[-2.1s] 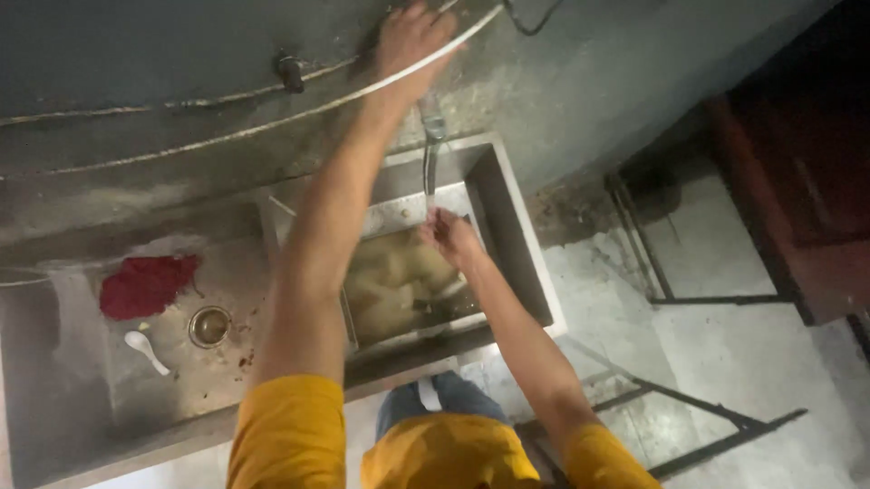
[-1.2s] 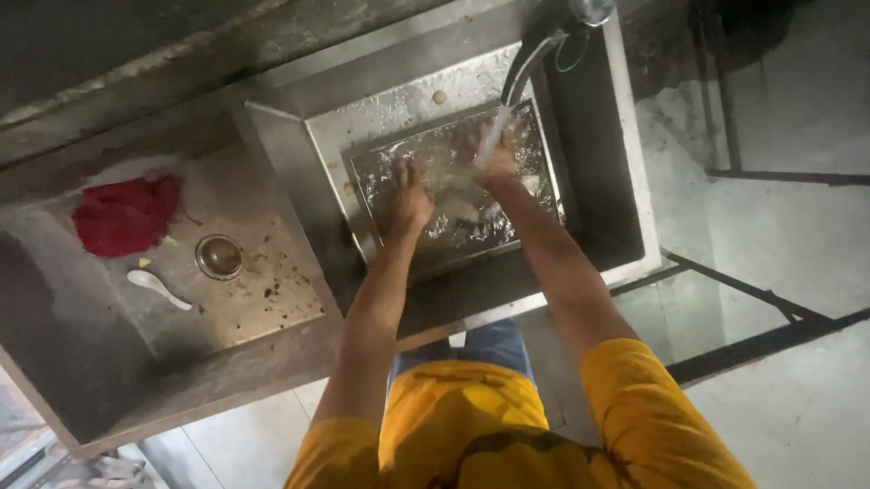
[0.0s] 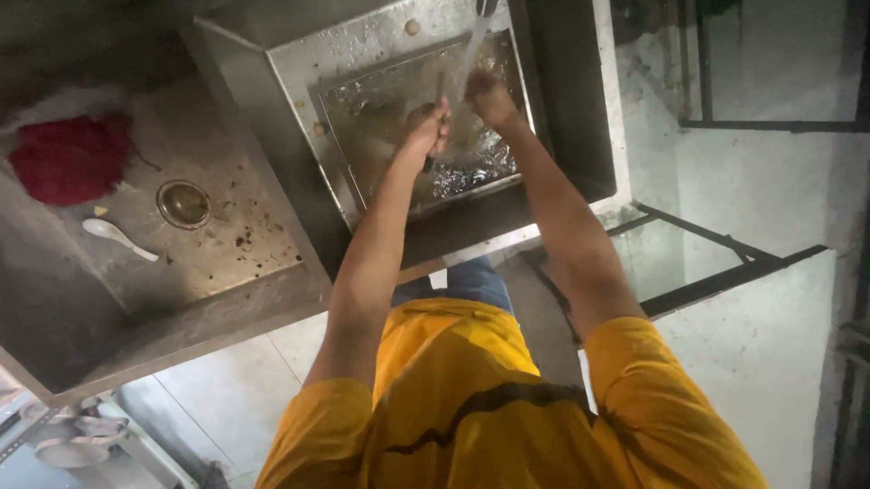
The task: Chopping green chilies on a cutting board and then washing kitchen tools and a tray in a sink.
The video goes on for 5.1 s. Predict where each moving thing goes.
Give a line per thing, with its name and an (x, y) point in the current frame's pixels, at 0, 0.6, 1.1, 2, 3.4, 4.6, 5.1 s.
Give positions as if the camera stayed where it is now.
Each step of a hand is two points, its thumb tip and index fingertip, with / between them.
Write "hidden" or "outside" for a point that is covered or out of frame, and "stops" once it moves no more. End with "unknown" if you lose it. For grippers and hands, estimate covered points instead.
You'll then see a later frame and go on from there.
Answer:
steel cleaver: hidden (453, 136) (430, 133) (430, 160) (428, 143) (474, 166) (492, 192)
small slim knife: (435, 125) (432, 195) (421, 190) (398, 179) (362, 230) (450, 134) (510, 140)
left hand: (443, 102)/(447, 120) (445, 172)/(440, 173) (447, 156)/(455, 158) (426, 202)/(421, 203) (423, 212)/(411, 195) (466, 128)/(461, 142) (515, 135)/(503, 131)
right hand: (463, 111)/(461, 97) (506, 155)/(511, 130) (457, 181)/(454, 168) (435, 75)/(446, 77) (455, 80)/(476, 47) (464, 166)/(458, 173) (478, 190)/(485, 194)

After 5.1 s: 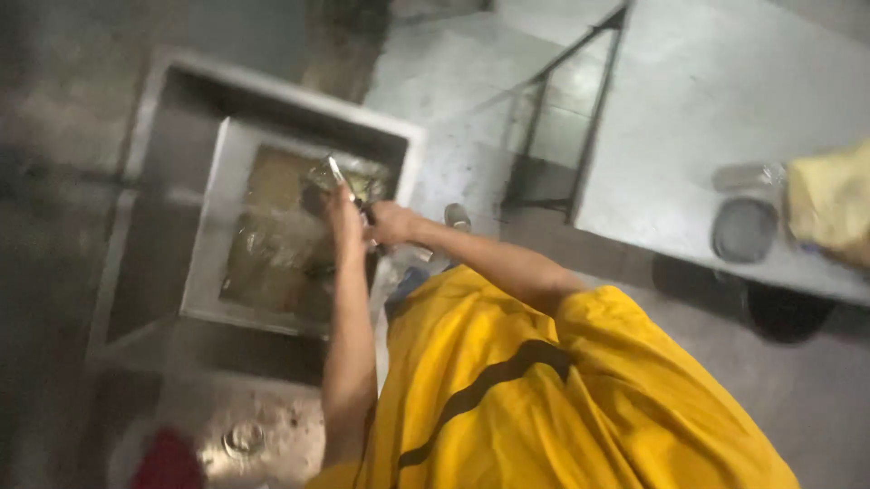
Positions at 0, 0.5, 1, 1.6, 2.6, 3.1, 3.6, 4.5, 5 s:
rectangular steel tray: (302, 231) (302, 231) (302, 231) (340, 237) (334, 261) (344, 245) (348, 231) (351, 232) (327, 233)
steel cleaver: (374, 224) (664, 130) (684, 140) stops
small slim knife: (344, 186) (653, 152) hidden hidden hidden hidden hidden hidden hidden
left hand: (340, 181)/(340, 184) (433, 230)/(429, 227) (353, 320)/(348, 317) (393, 294)/(394, 296) (362, 309)/(358, 318) (275, 269)/(289, 312) (264, 259)/(275, 297) (349, 319)/(357, 315) (349, 320)/(318, 309)
right hand: (364, 234)/(376, 229) (629, 157)/(623, 171) (666, 130)/(689, 131) (408, 222)/(401, 221) (376, 221)/(378, 206) (302, 184)/(310, 170) (307, 156)/(307, 151) (370, 199)/(394, 190) (305, 191)/(282, 158)

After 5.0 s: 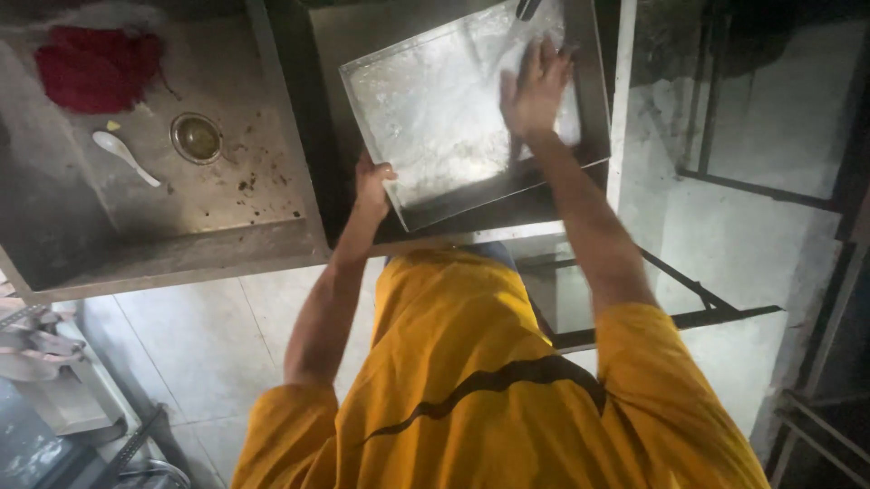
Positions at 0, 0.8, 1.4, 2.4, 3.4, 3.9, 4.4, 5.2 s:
rectangular steel tray: (469, 111) (467, 89) (431, 84) (414, 99) (534, 128) (641, 117) (663, 119) (694, 131)
left hand: (391, 170)/(383, 131) (384, 157)/(378, 128) (363, 146)/(326, 99) (352, 163)/(319, 153) (423, 136)/(422, 137) (518, 107)/(514, 97) (527, 109)/(523, 121) (591, 105)/(606, 105)
right hand: (507, 72)/(537, 35) (377, 121)/(365, 101) (475, 144)/(485, 126) (515, 131)/(521, 104) (640, 141)/(635, 134) (700, 167)/(763, 114) (725, 181)/(792, 139) (652, 276)/(771, 276)

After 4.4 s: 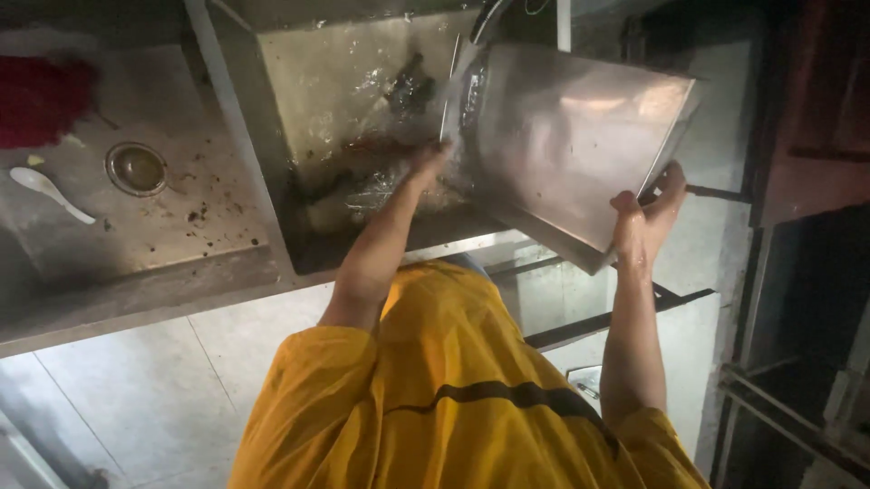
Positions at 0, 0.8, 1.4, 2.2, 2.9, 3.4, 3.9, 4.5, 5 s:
rectangular steel tray: (564, 147) (588, 157) (666, 175) (633, 180) (650, 206) (672, 170) (693, 242) (671, 333) (671, 333)
red-handled flat grater: hidden (371, 135) (371, 135) (371, 135) (431, 140) (323, 142) (257, 172) (405, 96) (400, 105)
left hand: (456, 136)/(454, 146) (514, 130)/(527, 129) (520, 103)/(512, 101) (529, 203)/(519, 195) (411, 148)/(403, 127) (335, 168)/(307, 171) (293, 193)/(281, 201) (423, 125)/(423, 116) (433, 104)/(431, 100)
right hand: (621, 198)/(669, 159) (565, 289)/(657, 281) (649, 299)/(724, 289) (652, 252)/(641, 244) (660, 290)/(655, 281) (654, 234)/(641, 218) (669, 297)/(660, 279) (560, 175)/(568, 157) (408, 32)/(409, 10)

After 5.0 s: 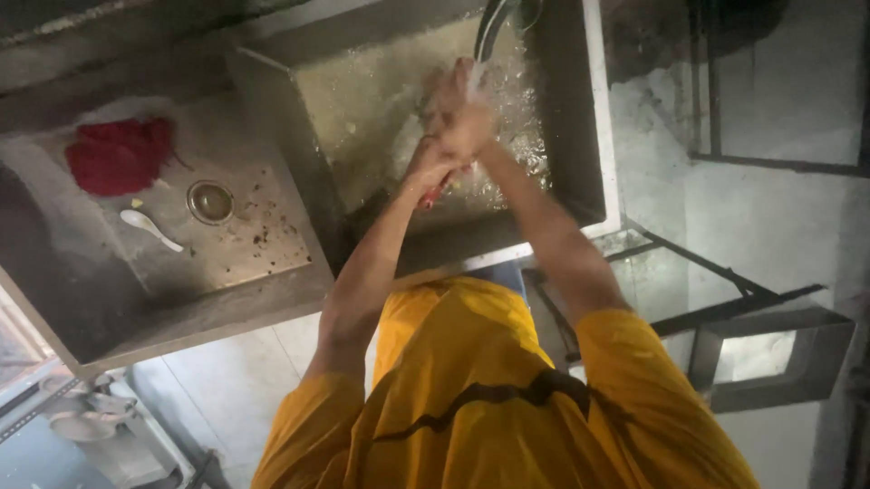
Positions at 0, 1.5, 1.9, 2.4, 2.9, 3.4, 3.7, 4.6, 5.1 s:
red-handled flat grater: (438, 156) (365, 175) (383, 111) (393, 141) (366, 170) (367, 196) (400, 158) (376, 167) (516, 173)
metal tool with coiled wire handle: hidden hidden (423, 136) (437, 146) (409, 187) (417, 229) (453, 202) (408, 237) (419, 218)
black-handled kitchen knife: hidden hidden hidden hidden hidden (466, 137) (467, 129) (436, 150) (599, 173)
left hand: (470, 152)/(468, 146) (407, 203)/(405, 217) (415, 139)/(405, 137) (435, 136)/(437, 137) (411, 172)/(418, 173) (414, 197)/(424, 213) (454, 170)/(455, 166) (420, 207)/(418, 204) (447, 180)/(452, 187)
right hand: (439, 89)/(440, 67) (452, 155)/(451, 124) (438, 138)/(445, 126) (427, 102)/(420, 96) (437, 121)/(435, 108) (458, 140)/(465, 125) (463, 127)/(450, 140) (460, 92)/(447, 90) (532, 152)/(524, 157)

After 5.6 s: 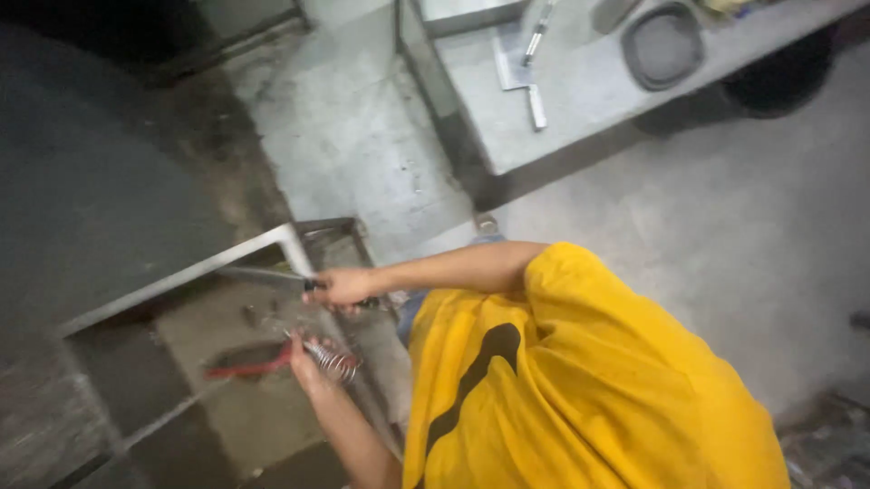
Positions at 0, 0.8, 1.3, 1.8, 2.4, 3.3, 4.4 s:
red-handled flat grater: (258, 361) (627, 9) (561, 16) hidden hidden hidden hidden
metal tool with coiled wire handle: (329, 357) (575, 162) hidden hidden hidden hidden hidden
black-handled kitchen knife: (292, 281) (622, 54) (590, 71) hidden hidden hidden hidden
long knife with dark handle: hidden hidden hidden (330, 407) (330, 407) (299, 410) (281, 437)
bunch of thin metal utensils: hidden hidden hidden (321, 367) (251, 401) (255, 389) (295, 408)
left hand: (295, 333)/(307, 331) (577, 130)/(546, 120) (328, 319)/(329, 333) (328, 369)/(330, 372) (242, 409)/(250, 379) (337, 429)/(331, 430) (306, 453)/(321, 438)
right hand: (305, 300)/(309, 298) (600, 112)/(596, 98) (361, 251)/(360, 249) (281, 337)/(245, 351) (211, 419)/(233, 401) (242, 413)/(247, 402) (262, 423)/(283, 420)

